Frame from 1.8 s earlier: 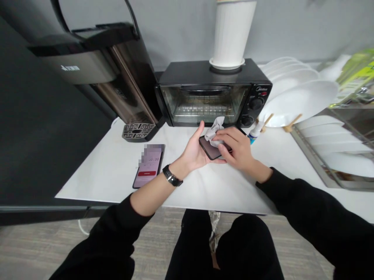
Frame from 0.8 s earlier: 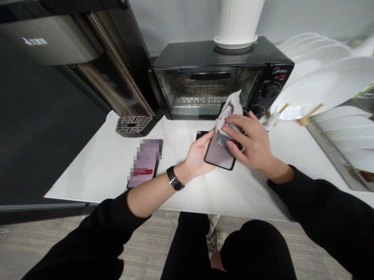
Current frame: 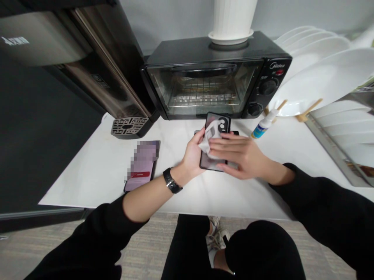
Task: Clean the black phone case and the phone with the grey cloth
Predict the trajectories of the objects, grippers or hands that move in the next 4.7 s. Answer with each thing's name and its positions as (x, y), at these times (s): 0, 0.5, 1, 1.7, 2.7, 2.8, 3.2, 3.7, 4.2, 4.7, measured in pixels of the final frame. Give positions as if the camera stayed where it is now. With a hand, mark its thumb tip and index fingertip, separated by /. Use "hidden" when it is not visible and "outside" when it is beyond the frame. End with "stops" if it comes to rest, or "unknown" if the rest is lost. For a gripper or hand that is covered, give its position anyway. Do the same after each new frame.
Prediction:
black translucent phone case: (216, 142) (216, 141) (213, 138) (211, 135) (215, 146) (215, 146) (214, 138) (209, 139) (207, 137) (217, 144)
grey cleaning cloth: (212, 138) (209, 149) (215, 131) (208, 150) (215, 131) (217, 122) (201, 156) (206, 155) (213, 141) (220, 124)
right hand: (218, 165)/(210, 152) (222, 164)/(210, 160) (218, 152)/(211, 142) (217, 167)/(204, 155) (217, 151)/(212, 137) (216, 150)/(216, 127) (212, 170)/(204, 154) (213, 175)/(210, 166) (216, 159)/(216, 150) (215, 153)/(215, 132)

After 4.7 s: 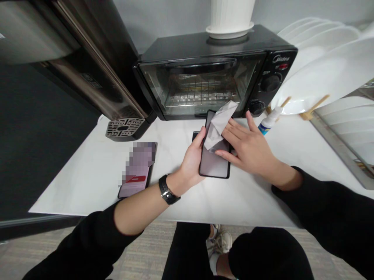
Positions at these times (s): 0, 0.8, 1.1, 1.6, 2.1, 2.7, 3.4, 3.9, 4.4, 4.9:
black translucent phone case: (216, 145) (218, 149) (198, 133) (202, 136) (202, 135) (213, 141) (208, 136) (207, 139) (215, 145) (214, 141)
grey cleaning cloth: (219, 124) (219, 128) (217, 144) (203, 156) (206, 150) (217, 127) (207, 157) (206, 163) (208, 151) (221, 120)
left hand: (206, 128)/(224, 124) (207, 130)/(223, 126) (183, 119)/(198, 107) (188, 123)/(204, 112) (190, 122)/(202, 110) (199, 123)/(212, 114) (195, 124)/(208, 112) (195, 124)/(208, 114) (201, 130)/(216, 121) (201, 124)/(207, 109)
right hand: (215, 156)/(215, 132) (212, 168)/(211, 142) (219, 166)/(214, 156) (212, 191)/(203, 167) (211, 182)/(207, 162) (211, 163)/(213, 141) (213, 194)/(214, 172) (214, 188)/(215, 173) (214, 187)/(209, 165) (215, 153)/(216, 132)

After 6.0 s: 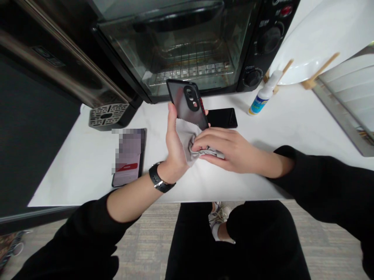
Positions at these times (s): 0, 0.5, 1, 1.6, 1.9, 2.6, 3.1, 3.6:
black translucent phone case: (189, 112) (191, 111) (188, 115) (177, 110) (195, 119) (215, 145) stops
grey cleaning cloth: (192, 142) (191, 146) (195, 143) (195, 124) (203, 118) (219, 109) (217, 115) (222, 112)
left hand: (171, 103)/(198, 103) (174, 102)/(214, 101) (168, 102)/(201, 99) (157, 98)/(191, 91) (177, 99)/(206, 96) (208, 116)/(231, 129) (207, 116)/(232, 127) (205, 113)/(233, 124)
right hand: (200, 159)/(195, 152) (200, 159)/(196, 154) (202, 152)/(198, 151) (204, 141)/(204, 135) (208, 130)/(206, 127) (220, 111)/(220, 108) (227, 115)/(222, 118) (227, 111)/(227, 117)

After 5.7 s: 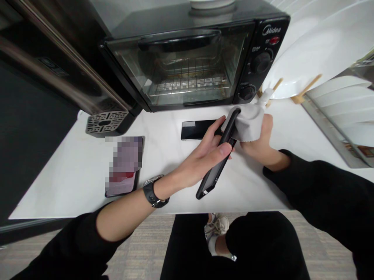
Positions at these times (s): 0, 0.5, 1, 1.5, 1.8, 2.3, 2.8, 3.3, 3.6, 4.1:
black translucent phone case: (219, 156) (219, 157) (218, 149) (219, 153) (220, 154) (219, 157) (215, 153) (213, 149) (217, 142) (212, 142)
grey cleaning cloth: hidden hidden hidden (237, 118) (239, 118) (233, 116) (228, 117) (227, 120) (231, 117) (227, 127)
left hand: (232, 140)/(225, 118) (233, 140)/(228, 117) (227, 135)/(224, 116) (220, 131)/(234, 143) (225, 132)/(235, 134) (225, 134)/(233, 161) (219, 127)/(234, 154) (215, 128)/(215, 128) (229, 144)/(215, 125) (215, 135)/(209, 107)

